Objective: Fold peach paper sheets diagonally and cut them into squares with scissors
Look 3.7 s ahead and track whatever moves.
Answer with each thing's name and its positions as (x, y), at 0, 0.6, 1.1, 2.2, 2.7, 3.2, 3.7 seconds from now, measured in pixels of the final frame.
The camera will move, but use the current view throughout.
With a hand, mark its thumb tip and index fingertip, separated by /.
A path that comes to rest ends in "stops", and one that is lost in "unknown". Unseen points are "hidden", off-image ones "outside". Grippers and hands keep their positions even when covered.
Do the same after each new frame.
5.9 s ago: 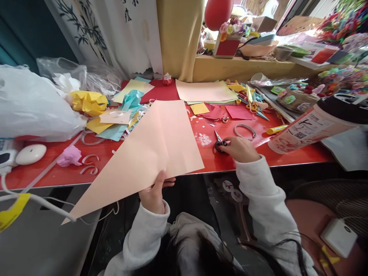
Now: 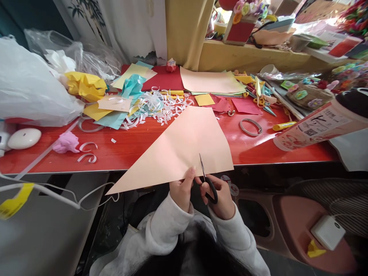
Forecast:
black-handled scissors: (206, 181) (207, 178) (207, 179) (210, 178) (209, 177) (210, 176) (210, 173)
right hand: (200, 182)/(196, 179) (202, 181)/(200, 174) (201, 181)/(204, 165) (204, 181)/(208, 175) (203, 182)/(206, 178) (201, 180)/(207, 183) (201, 178)/(208, 180)

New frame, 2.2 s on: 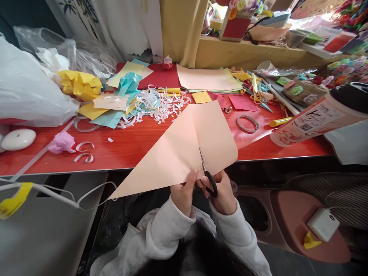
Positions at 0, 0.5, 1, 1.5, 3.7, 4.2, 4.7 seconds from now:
black-handled scissors: (207, 175) (207, 173) (207, 172) (207, 170) (207, 162) (208, 161) (207, 157)
right hand: (201, 177)/(206, 172) (200, 178)/(204, 175) (199, 176)/(204, 179) (198, 174)/(205, 176) (197, 167)/(204, 165) (199, 164)/(202, 155) (197, 158)/(198, 151)

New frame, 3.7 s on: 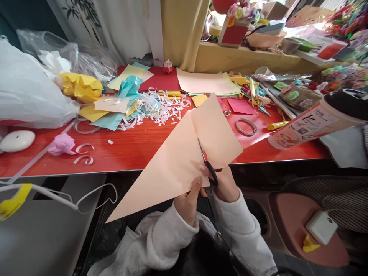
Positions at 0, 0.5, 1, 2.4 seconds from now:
black-handled scissors: (207, 165) (208, 164) (207, 159) (212, 128)
right hand: (198, 170)/(204, 168) (199, 167)/(202, 158) (197, 161)/(198, 154) (196, 128)/(204, 122)

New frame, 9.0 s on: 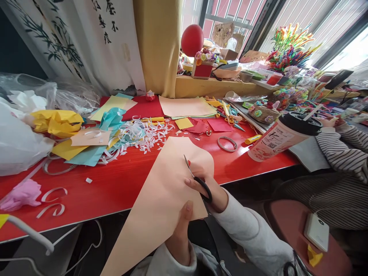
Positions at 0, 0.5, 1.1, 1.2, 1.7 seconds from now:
right hand: (183, 183)/(183, 188) (185, 182)/(181, 181) (188, 178)/(180, 174) (187, 181)/(182, 179) (189, 178)/(183, 176)

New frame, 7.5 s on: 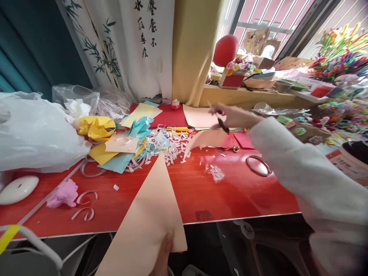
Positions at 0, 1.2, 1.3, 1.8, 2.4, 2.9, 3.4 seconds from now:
black-handled scissors: (221, 123) (197, 154) (202, 209) (221, 186) (225, 191) (199, 167) (202, 169)
folded peach paper sheet: (151, 222) (136, 219) (139, 216) (173, 230) (193, 218) (179, 198) (185, 199)
peach paper offcut strip: (206, 139) (143, 111) stops
left hand: (177, 231)/(174, 217) (157, 223)/(155, 209) (161, 226)/(158, 211) (191, 242)/(181, 223) (202, 193)/(189, 183) (185, 149)/(181, 148) (189, 154)/(184, 153)
right hand: (210, 124)/(209, 112) (187, 158)/(179, 150) (199, 229)/(188, 187) (200, 187)/(204, 171) (205, 198)/(209, 175) (189, 168)/(189, 172) (190, 173)/(203, 177)

